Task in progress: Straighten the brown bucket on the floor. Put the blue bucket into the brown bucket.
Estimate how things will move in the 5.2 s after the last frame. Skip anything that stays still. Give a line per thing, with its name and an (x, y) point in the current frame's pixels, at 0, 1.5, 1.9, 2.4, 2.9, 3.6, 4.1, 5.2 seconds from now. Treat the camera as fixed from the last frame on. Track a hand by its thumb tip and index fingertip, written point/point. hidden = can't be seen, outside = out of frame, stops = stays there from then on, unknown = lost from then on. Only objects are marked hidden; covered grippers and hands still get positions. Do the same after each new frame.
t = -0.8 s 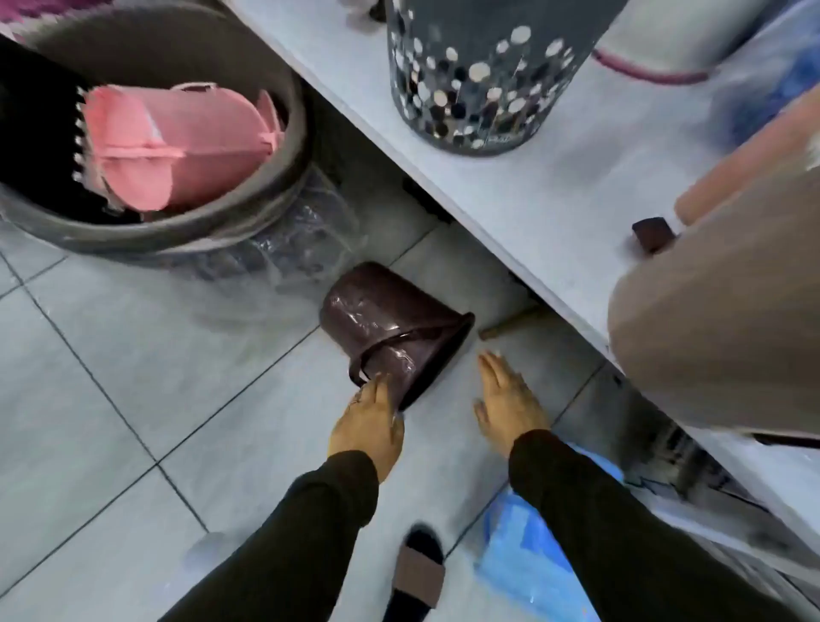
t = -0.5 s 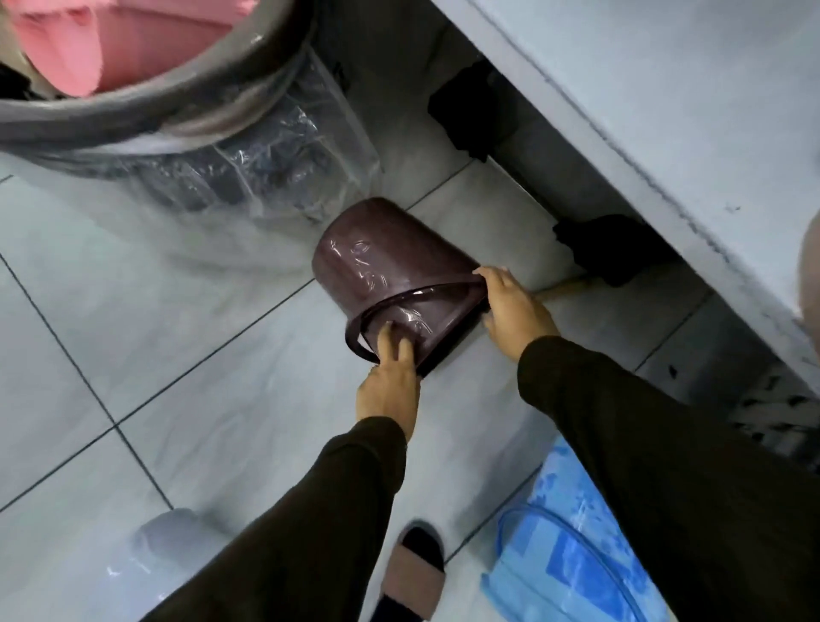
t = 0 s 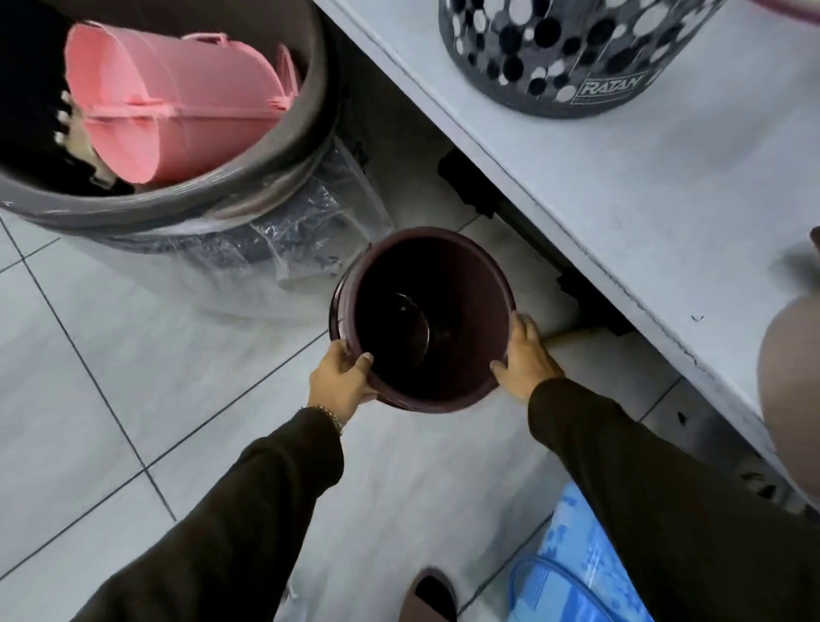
dark brown plastic bucket: (425, 319) (411, 338) stops
blue plastic bucket: (577, 571) (601, 589) (591, 506) (596, 497) (596, 497) (596, 497) (596, 497) (443, 590)
small light gray bucket: (203, 605) (203, 605) (203, 605) (203, 605) (229, 606) (329, 596) (316, 621) (316, 621)
left hand: (365, 356)/(364, 356) outside outside/(521, 579) outside/(441, 614) outside outside outside/(345, 588) (191, 590)/(129, 493)
right hand: (495, 361)/(515, 312) outside outside/(684, 611) outside outside outside/(381, 619) outside outside/(741, 526)

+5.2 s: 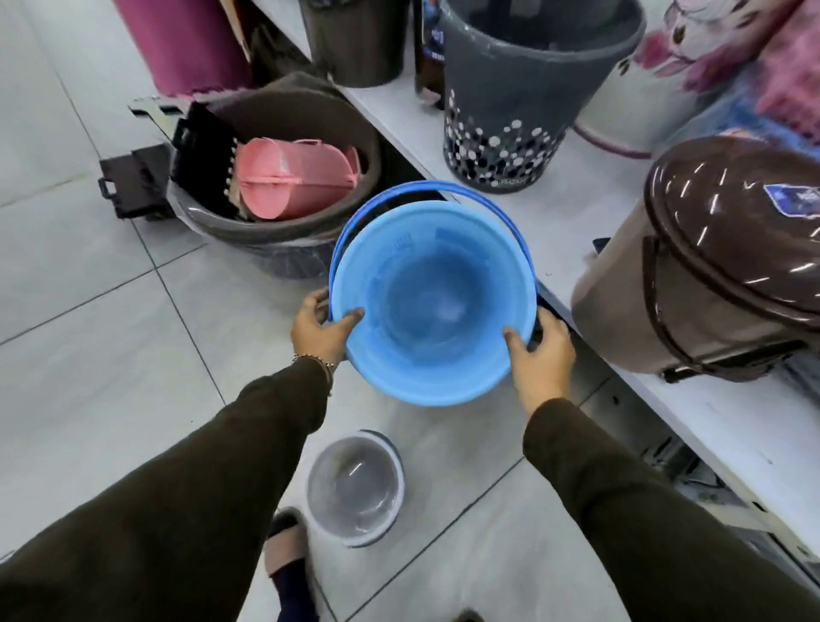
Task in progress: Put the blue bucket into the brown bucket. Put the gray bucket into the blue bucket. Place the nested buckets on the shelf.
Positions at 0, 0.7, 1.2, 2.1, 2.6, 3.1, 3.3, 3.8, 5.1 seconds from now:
dark brown plastic bucket: (421, 316) (421, 316) (421, 316) (421, 316) (421, 316) (421, 316) (379, 386) (352, 387) outside
blue plastic bucket: (433, 301) (384, 312) (360, 318) (360, 318) (360, 318) (397, 320) (398, 319) (370, 289) outside
small light gray bucket: (355, 487) (355, 487) (354, 484) (398, 375) (403, 299) (403, 336) (403, 336) (387, 317) outside
left hand: (362, 312)/(336, 297) (355, 337)/(352, 320) (318, 472)/(311, 444) (341, 392)/(336, 376) (354, 301)/(348, 291) (368, 334)/(344, 315) (361, 331)/(354, 321) (325, 300)/(326, 289) outside
right hand: (508, 333)/(525, 310) (439, 355)/(455, 334) (367, 513)/(390, 514) (439, 402)/(463, 392) (435, 315)/(449, 307) (419, 359)/(457, 365) (422, 362)/(448, 359) (415, 357)/(442, 352) outside

